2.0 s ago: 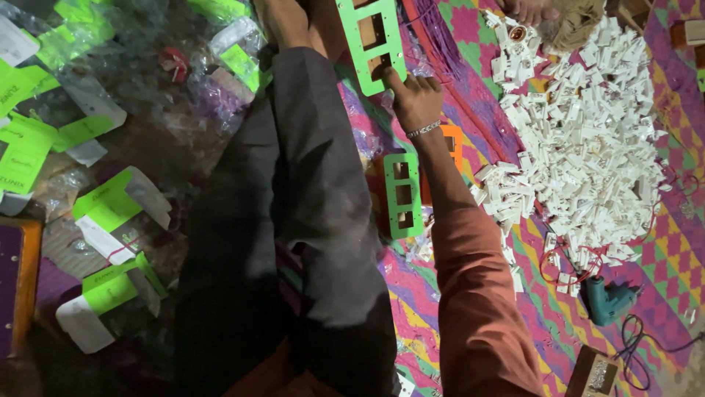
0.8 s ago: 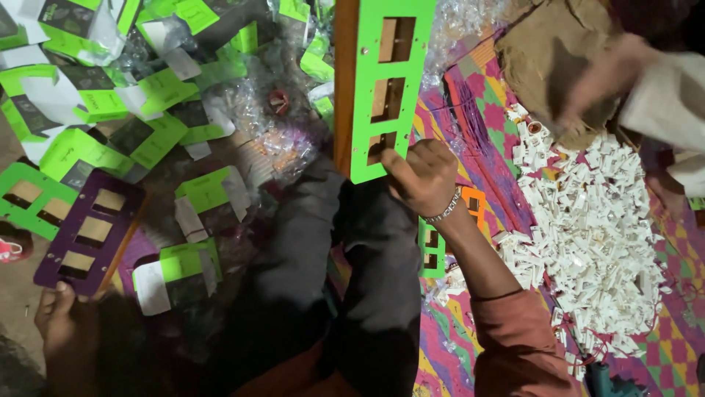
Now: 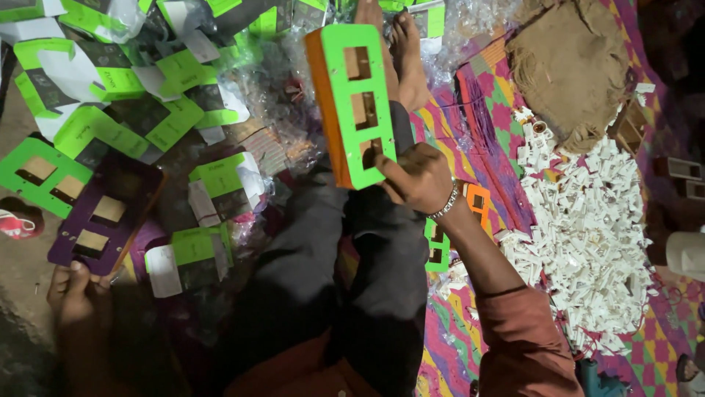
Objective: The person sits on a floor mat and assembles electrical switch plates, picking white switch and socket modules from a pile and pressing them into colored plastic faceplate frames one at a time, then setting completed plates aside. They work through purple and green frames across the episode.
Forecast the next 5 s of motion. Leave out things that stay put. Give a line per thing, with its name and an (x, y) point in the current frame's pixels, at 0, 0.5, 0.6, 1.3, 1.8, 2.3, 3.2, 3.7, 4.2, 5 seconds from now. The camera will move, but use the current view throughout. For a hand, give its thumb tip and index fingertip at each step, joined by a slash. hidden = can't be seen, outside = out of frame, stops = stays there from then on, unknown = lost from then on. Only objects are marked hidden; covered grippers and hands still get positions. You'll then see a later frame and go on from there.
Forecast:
green-faced wooden switch box: (357, 107) (392, 80) (375, 87) (122, 188) (169, 183) (208, 158) (70, 181) (75, 180) (56, 179) (164, 184)
purple-faced wooden switch box: (109, 212) (108, 210) (106, 210) (44, 251) (82, 231) (108, 233) outside (33, 243) stops
left hand: (78, 255)/(84, 254) (78, 260)/(85, 254) (80, 259)/(86, 252) (99, 248)/(96, 234) (137, 236)/(131, 227) (173, 227)/(159, 221) (88, 216)/(67, 201) (65, 225)/(37, 210) (157, 184)/(70, 174) (219, 221)/(181, 196)
right hand: (380, 177)/(380, 160) (398, 145)/(397, 130) (398, 153)/(391, 135) (206, 183)/(171, 189) (226, 215)/(211, 198) (247, 201)/(238, 187) (164, 209)/(126, 187) (290, 216)/(289, 200) (311, 225)/(315, 215) (311, 225)/(314, 218)

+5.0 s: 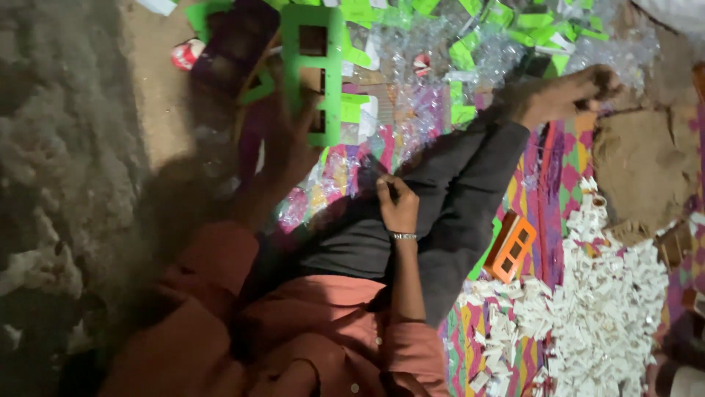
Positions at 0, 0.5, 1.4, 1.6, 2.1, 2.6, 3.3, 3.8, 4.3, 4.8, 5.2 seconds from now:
green-faced wooden switch box: (311, 77) (391, 133) (391, 147) (392, 148) (399, 150) (407, 152) (581, 233) (528, 180) hidden hidden hidden
green three-slot faceplate: (485, 249) (485, 249) (485, 249) (485, 249) (485, 249) (485, 249) (485, 249) (485, 249) (485, 249) (480, 251) (482, 313)
wooden switch box base: hidden hidden hidden hidden hidden hidden hidden hidden (453, 241) (454, 238) (454, 292)
left hand: (329, 132)/(321, 92) (379, 176)/(389, 153) (360, 183)/(384, 167) (361, 184)/(385, 168) (379, 197)/(392, 165) (372, 177)/(375, 150) (389, 220)/(394, 208) (389, 243)/(398, 228) (396, 258)/(403, 244) (397, 259)/(400, 249) (390, 252)/(391, 245)
right hand: (382, 182)/(385, 179) (382, 200)/(381, 182) (368, 199)/(372, 181) (369, 200)/(372, 182) (382, 203)/(376, 192) (387, 205)/(381, 196) (569, 263)/(551, 245) (545, 181)/(530, 189) (475, 271)/(470, 271) (438, 256)/(481, 270) (433, 313)/(475, 337)

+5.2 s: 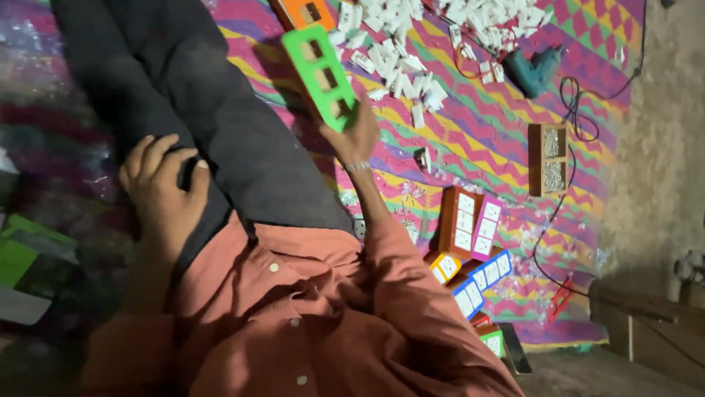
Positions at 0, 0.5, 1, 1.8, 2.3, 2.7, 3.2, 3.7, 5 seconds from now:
green three-slot faceplate: (324, 79) (386, 157) (391, 145) (387, 135) (385, 134) (383, 134) (379, 133) (363, 149) (374, 160)
wooden switch box base: (307, 86) (360, 154) (369, 135) (362, 133) (360, 133) (361, 134) (380, 140) (395, 135) (395, 154)
left hand: (202, 163)/(193, 157) (279, 153)/(269, 135) (378, 154)/(371, 146) (378, 161)/(377, 146) (376, 161)/(375, 144) (375, 159)/(375, 142) (373, 156)/(372, 138) (365, 163)/(367, 140) (335, 138)/(328, 104)
right hand: (319, 125)/(365, 89) (356, 184)/(404, 171) (359, 172)/(400, 157) (361, 176)/(406, 143) (359, 175)/(404, 144) (358, 174)/(406, 144) (381, 173)/(430, 149) (412, 179)/(419, 151) (409, 142)/(403, 125)

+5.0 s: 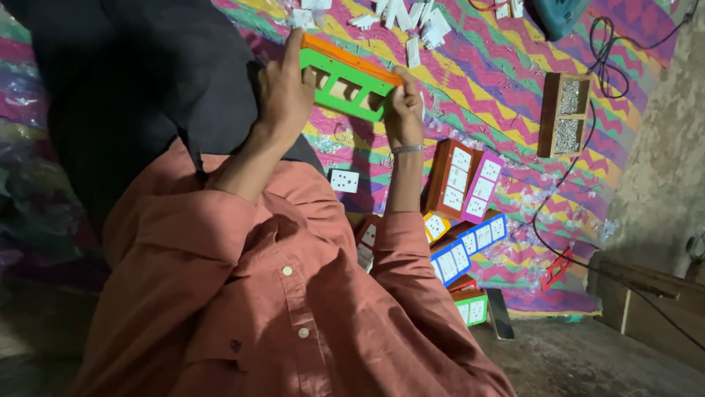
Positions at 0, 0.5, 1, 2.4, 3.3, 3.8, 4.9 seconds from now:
green three-slot faceplate: (345, 88) (322, 75) (337, 71) (360, 93) (343, 62) (352, 66) (365, 85)
wooden switch box base: (350, 63) (342, 103) (324, 106) stops
white socket module: (345, 181) (345, 181) (347, 179) (333, 85) (307, 67) (317, 65) (333, 79)
left hand: (310, 68)/(299, 22) (287, 53)/(284, 40) (302, 47)/(306, 53) (333, 80)/(330, 69) (301, 42)/(305, 53) (317, 49)/(314, 38) (334, 76)/(340, 39)
right hand: (395, 76)/(390, 55) (364, 54)/(359, 50) (350, 179)/(356, 175) (391, 90)/(400, 86) (329, 155)/(333, 143) (332, 153)/(334, 149) (359, 86)/(359, 79)

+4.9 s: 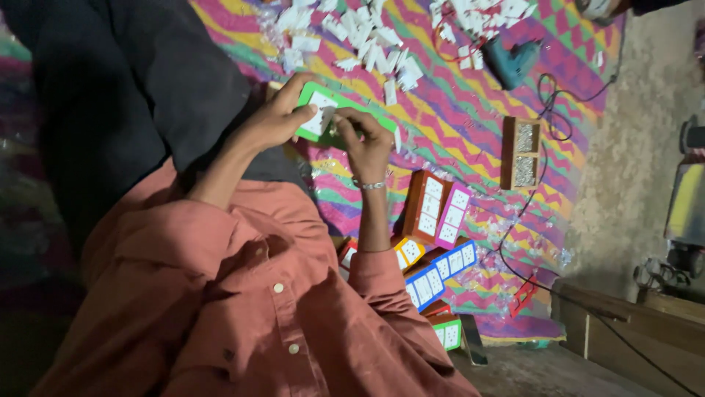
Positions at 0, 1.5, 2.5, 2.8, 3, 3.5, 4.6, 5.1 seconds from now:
green three-slot faceplate: (346, 119) (332, 125) (323, 144) (321, 139) (318, 134) (293, 107) (305, 168) (298, 168)
white socket module: (318, 112) (310, 118) (311, 128) (311, 108) (304, 102) (278, 79) (309, 130) (306, 131)
left hand: (318, 110)/(324, 79) (314, 111)/(321, 89) (318, 120)/(323, 91) (324, 115)/(313, 81) (317, 102)/(316, 71) (269, 83)/(265, 51) (302, 136)/(314, 113) (302, 137)/(317, 108)
right hand: (340, 120)/(341, 113) (321, 112)/(326, 107) (321, 122)/(325, 126) (328, 116)/(324, 105) (345, 131)/(336, 114) (343, 175)/(347, 171) (348, 152)/(348, 149) (312, 135)/(315, 126)

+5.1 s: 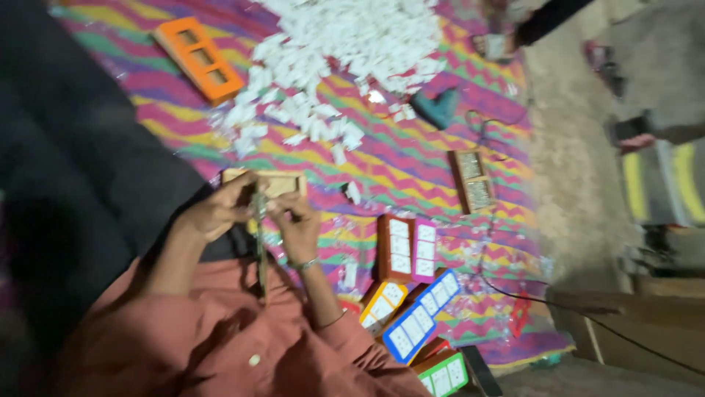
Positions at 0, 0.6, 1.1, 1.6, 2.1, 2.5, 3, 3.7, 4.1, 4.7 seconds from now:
right hand: (269, 208)/(270, 200) (261, 209)/(261, 198) (263, 211)/(263, 200) (266, 214)/(266, 203) (263, 209)/(264, 203) (262, 201)/(261, 202) (265, 193)/(260, 203) (261, 204)/(258, 204) (264, 201)/(263, 207) (268, 203)/(262, 205)

